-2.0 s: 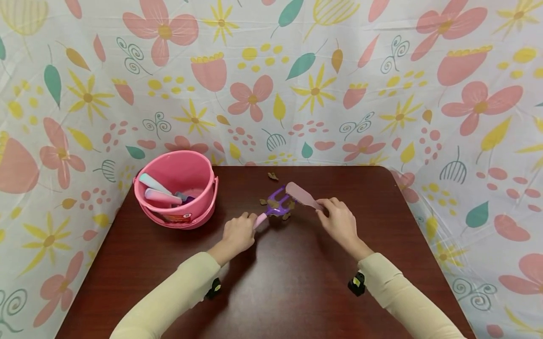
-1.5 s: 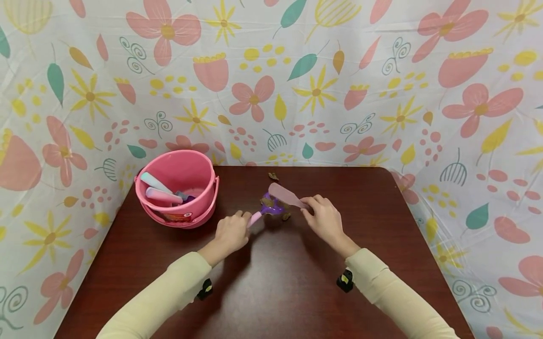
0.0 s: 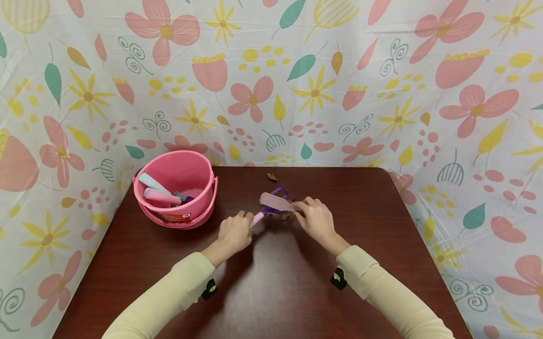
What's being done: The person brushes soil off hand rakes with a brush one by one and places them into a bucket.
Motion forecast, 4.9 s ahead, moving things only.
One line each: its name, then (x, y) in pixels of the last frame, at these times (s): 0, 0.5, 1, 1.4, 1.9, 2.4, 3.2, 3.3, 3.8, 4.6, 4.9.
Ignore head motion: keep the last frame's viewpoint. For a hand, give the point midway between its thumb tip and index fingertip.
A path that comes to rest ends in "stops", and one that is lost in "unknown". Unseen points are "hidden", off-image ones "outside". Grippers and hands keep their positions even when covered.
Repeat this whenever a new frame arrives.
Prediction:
purple hand rake with pink handle: (266, 211) (259, 207) (259, 206) (264, 209) (261, 209) (257, 206) (254, 206) (254, 206) (253, 204) (260, 208) (260, 207)
pink cleaning brush: (281, 203) (293, 202) (294, 200) (278, 201) (284, 204) (293, 203) (300, 207) (301, 206) (299, 203) (281, 205) (287, 204)
left hand: (258, 226) (252, 225) (253, 224) (258, 225) (256, 225) (251, 224) (249, 224) (248, 224) (247, 222) (257, 223) (255, 223)
right hand: (303, 208) (314, 208) (315, 206) (300, 207) (305, 209) (314, 210) (321, 213) (322, 212) (321, 210) (304, 210) (307, 210)

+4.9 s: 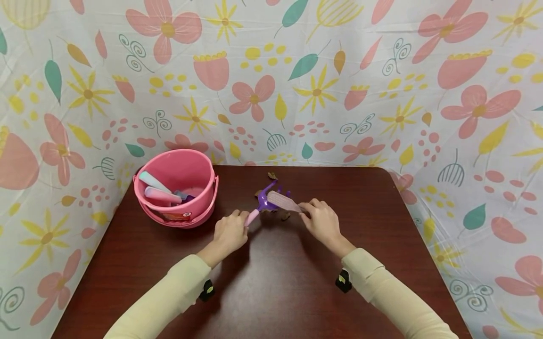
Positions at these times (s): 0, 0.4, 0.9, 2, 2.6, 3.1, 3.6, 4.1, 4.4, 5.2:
pink cleaning brush: (288, 203) (297, 202) (309, 198) (307, 195) (300, 195) (284, 197) (276, 202) (282, 203) (287, 204) (299, 205)
left hand: (256, 222) (254, 221) (253, 217) (269, 219) (272, 219) (275, 221) (276, 221) (274, 220) stops
right hand: (308, 209) (318, 210) (329, 207) (327, 204) (319, 203) (304, 205) (298, 208) (304, 210) (309, 211) (319, 213)

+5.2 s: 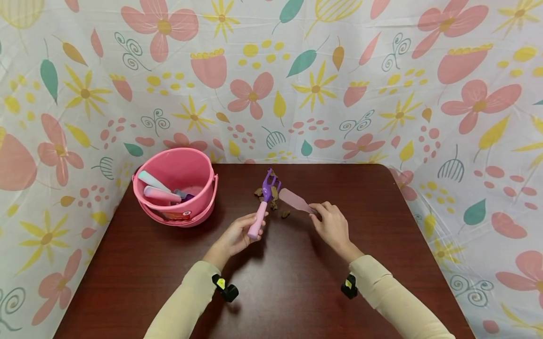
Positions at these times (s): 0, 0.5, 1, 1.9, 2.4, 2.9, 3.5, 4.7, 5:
purple hand rake with pink handle: (265, 201) (265, 201) (264, 203) (262, 200) (260, 200) (260, 200) (259, 202) (250, 184) (240, 173)
pink cleaning brush: (299, 202) (292, 196) (280, 197) (296, 199) (302, 203) (301, 198) (296, 197) (285, 196) (288, 197)
left hand: (271, 216) (270, 216) (270, 215) (267, 216) (266, 215) (264, 218) (261, 218) (243, 195) (232, 186)
right hand: (319, 210) (312, 206) (301, 206) (316, 207) (322, 210) (322, 206) (316, 206) (307, 205) (309, 205)

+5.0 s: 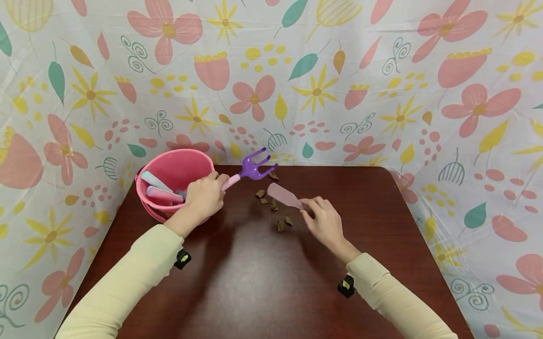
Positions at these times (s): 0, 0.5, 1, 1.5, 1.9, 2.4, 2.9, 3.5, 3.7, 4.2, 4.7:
purple hand rake with pink handle: (242, 174) (225, 165) (196, 161) (177, 165) (171, 172) (173, 175) (180, 178) (182, 184) (180, 189) (179, 192) (182, 193)
pink cleaning brush: (288, 198) (291, 199) (293, 201) (293, 201) (293, 202) (295, 202) (298, 201) stops
left hand: (233, 186) (217, 176) (188, 176) (168, 179) (164, 183) (164, 185) (169, 186) (170, 187) (173, 185) (176, 186) (178, 181)
right hand: (309, 207) (312, 207) (314, 209) (315, 209) (314, 210) (316, 210) (319, 211) stops

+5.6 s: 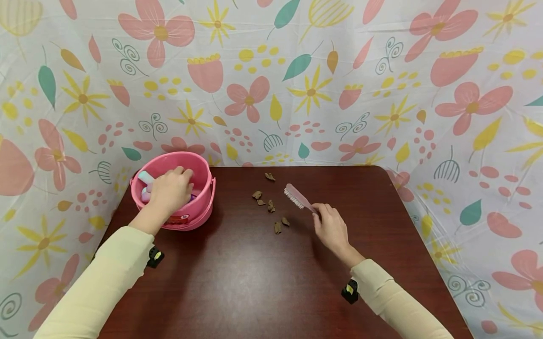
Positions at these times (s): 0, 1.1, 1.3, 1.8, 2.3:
pink cleaning brush: (302, 200) (314, 200) (316, 200) (327, 203) (329, 209)
left hand: (200, 180) (233, 187) (236, 188) (241, 192) (246, 193)
right hand: (322, 210) (332, 212) (333, 212) (340, 213) (342, 217)

